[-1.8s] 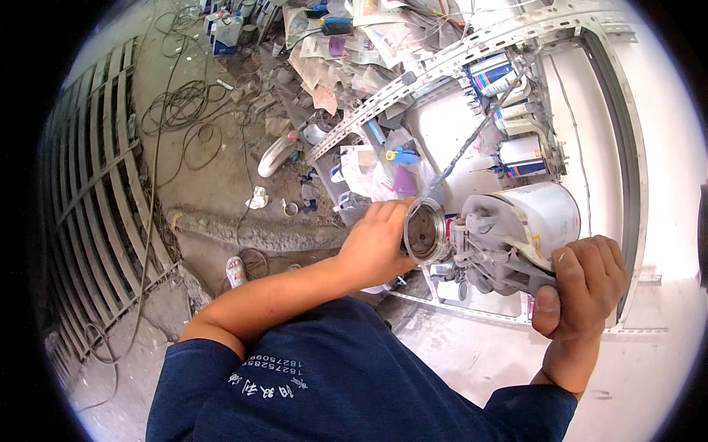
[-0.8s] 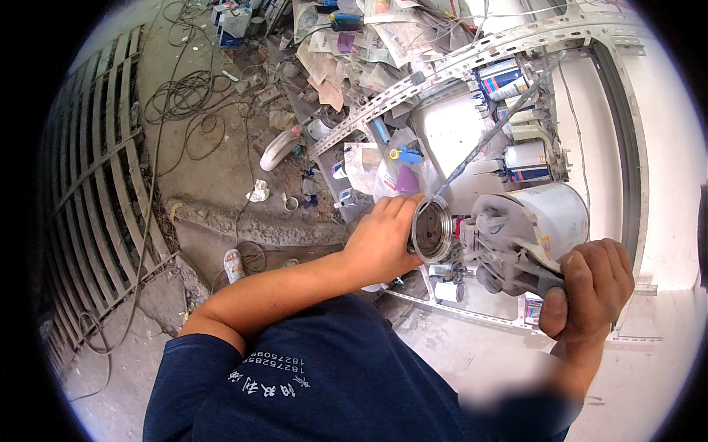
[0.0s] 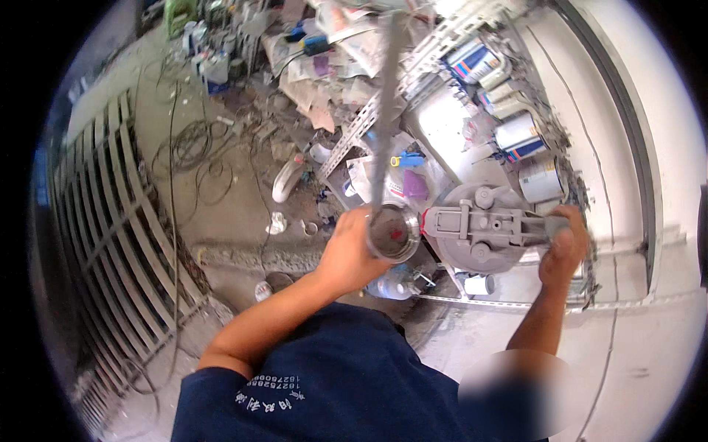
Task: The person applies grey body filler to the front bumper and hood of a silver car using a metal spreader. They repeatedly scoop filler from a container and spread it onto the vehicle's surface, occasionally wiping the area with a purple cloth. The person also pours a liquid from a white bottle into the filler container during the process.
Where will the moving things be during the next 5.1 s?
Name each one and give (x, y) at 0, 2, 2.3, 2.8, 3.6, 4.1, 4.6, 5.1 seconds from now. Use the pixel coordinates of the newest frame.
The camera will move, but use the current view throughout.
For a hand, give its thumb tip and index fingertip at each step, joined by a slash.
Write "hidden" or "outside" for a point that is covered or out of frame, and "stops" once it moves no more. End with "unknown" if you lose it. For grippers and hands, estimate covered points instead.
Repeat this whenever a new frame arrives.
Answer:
clear plastic mixing cup: (393, 233) (272, 292) (170, 331) (110, 382) (114, 436) hidden hidden hidden
long flat metal stirring stick: (386, 116) (150, 273) hidden hidden hidden hidden hidden hidden
left hand: (391, 257)/(379, 212) (302, 307)/(266, 269) (194, 330)/(148, 320) (117, 367)/(100, 389) unknown
right hand: (553, 230)/(550, 214) (187, 309)/(178, 282) (91, 375)/(88, 353) unknown

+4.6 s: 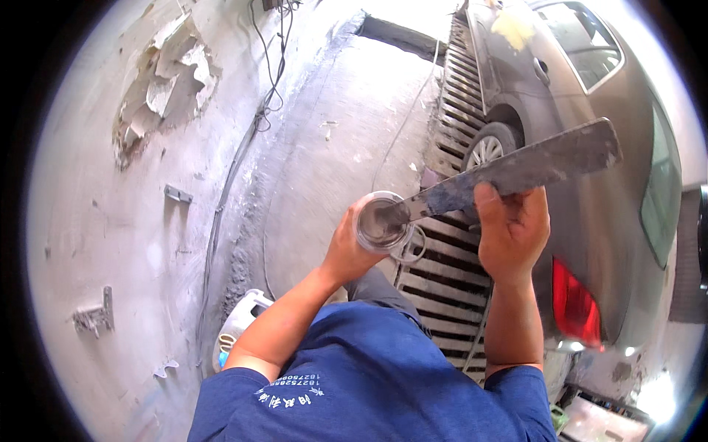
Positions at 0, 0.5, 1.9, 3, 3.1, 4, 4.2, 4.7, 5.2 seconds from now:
clear plastic mixing cup: (383, 222) (389, 86) outside outside outside outside outside outside outside
long flat metal stirring stick: (500, 177) (457, 25) outside outside outside outside outside outside outside
left hand: (396, 243)/(379, 200) (400, 104)/(387, 66) outside outside outside outside outside outside outside
right hand: (471, 194)/(482, 191) (442, 31)/(449, 27) outside outside outside outside outside outside outside

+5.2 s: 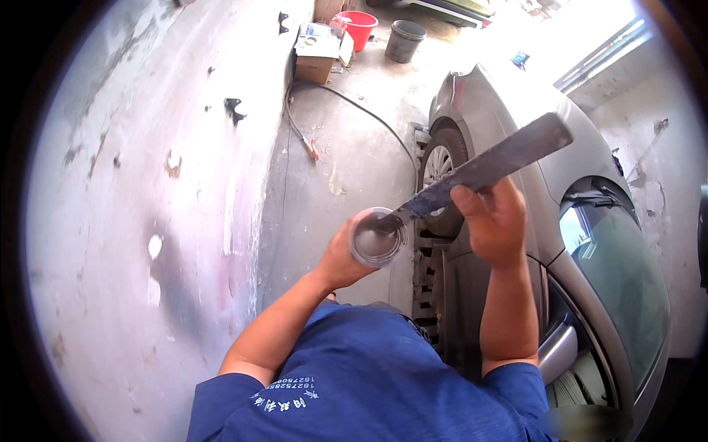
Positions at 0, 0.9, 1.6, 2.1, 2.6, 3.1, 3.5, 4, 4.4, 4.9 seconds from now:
clear plastic mixing cup: (376, 236) (409, 77) (404, 24) (415, 12) (434, 3) outside outside (476, 8) (490, 13) (499, 16)
long flat metal stirring stick: (478, 173) (467, 28) outside outside outside outside outside outside (509, 1) (517, 7)
left hand: (386, 258)/(376, 212) (417, 89)/(407, 64) (408, 32)/(404, 17) (419, 18)/(415, 7) (437, 9)/outside (443, 3)/outside (452, 3)/outside (475, 10)/(477, 6) (489, 15)/(492, 11) (497, 17)/(503, 16)
right hand: (456, 192)/(462, 184) (452, 31)/(458, 30) outside outside outside outside outside outside (503, 0)/(506, 1) (514, 6)/(516, 8)

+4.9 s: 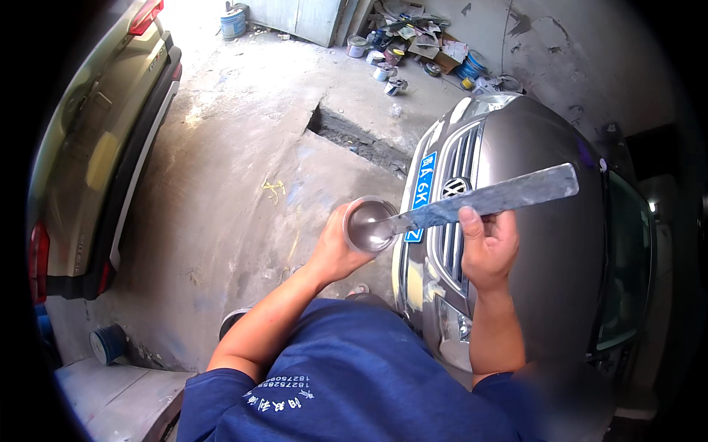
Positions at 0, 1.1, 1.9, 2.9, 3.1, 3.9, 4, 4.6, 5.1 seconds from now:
clear plastic mixing cup: (371, 224) (412, 215) (411, 221) (420, 229) (421, 231) (433, 245) (437, 251) (459, 272) (461, 271)
long flat metal stirring stick: (478, 202) (529, 195) (524, 201) (515, 245) (516, 247) (520, 257) (514, 262) (510, 283) (501, 287)
left hand: (380, 247)/(368, 201) (416, 237)/(412, 195) (415, 242)/(413, 201) (421, 252)/(421, 205) (418, 253)/(423, 204) (428, 264)/(436, 224) (430, 269)/(441, 233) (452, 282)/(463, 257) (454, 281)/(462, 258)
right hand: (462, 212)/(466, 202) (505, 199)/(508, 197) (500, 205)/(505, 200) (561, 250)/(561, 244) (563, 254)/(563, 247) (524, 258)/(529, 254) (512, 262)/(516, 262) (512, 284)/(513, 285) (518, 292)/(517, 293)

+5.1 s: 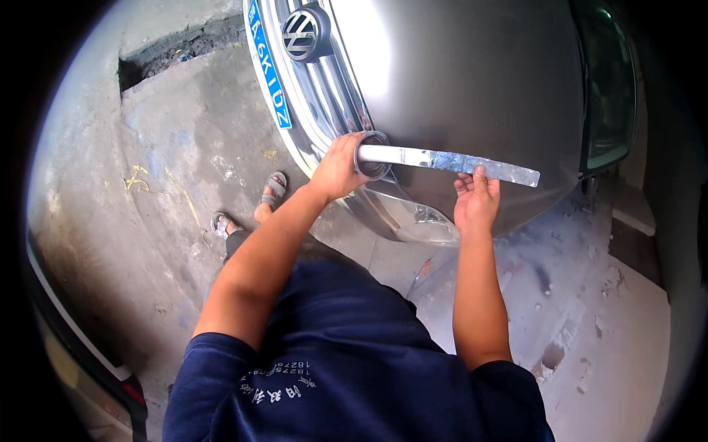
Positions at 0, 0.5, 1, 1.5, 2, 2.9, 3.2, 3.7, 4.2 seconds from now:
clear plastic mixing cup: (372, 156) (372, 155) (372, 154) (363, 142) (209, 106) hidden hidden hidden hidden
long flat metal stirring stick: (448, 161) (447, 159) (447, 159) (509, 152) hidden hidden hidden hidden hidden
left hand: (368, 174)/(365, 134) (366, 173)/(365, 133) (369, 173)/(366, 132) (368, 170)/(356, 112) (235, 140)/(202, 66) unknown
right hand: (480, 166)/(479, 166) (483, 165)/(480, 163) (484, 164)/(482, 161) (505, 157)/(504, 150) unknown

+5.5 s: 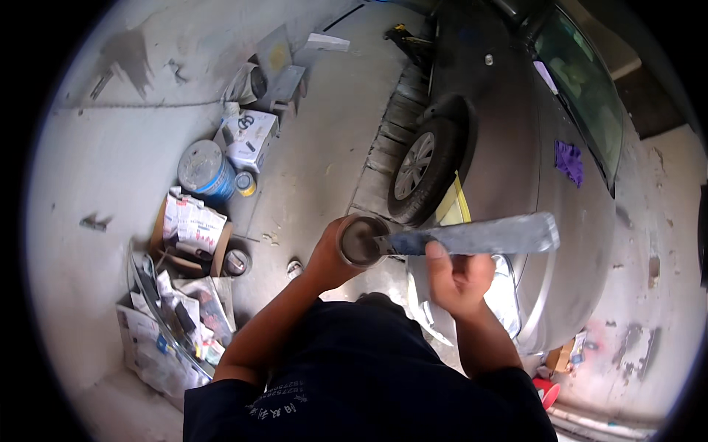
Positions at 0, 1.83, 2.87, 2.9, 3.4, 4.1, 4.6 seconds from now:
clear plastic mixing cup: (362, 241) (441, 186) (438, 110) (440, 104) (437, 78) (465, 86) (460, 63)
long flat metal stirring stick: (467, 238) (534, 181) (447, 59) (445, 52) (445, 35) (493, 45) (487, 26)
purple cloth: (569, 161) (569, 161) (568, 159) (567, 158) (572, 177) (524, 275) (513, 132)
left hand: (374, 260)/(359, 216) (427, 199)/(460, 181) (435, 126)/(446, 102) (437, 121)/(448, 98) (430, 91)/(446, 67) (460, 96)/(473, 84) (452, 71)/(468, 59)
right hand: (430, 240)/(438, 231) (509, 170)/(521, 172) (567, 164)/(584, 178) (568, 162)/(585, 177) (586, 181)/(589, 184) (533, 276)/(530, 277) (504, 118)/(523, 117)

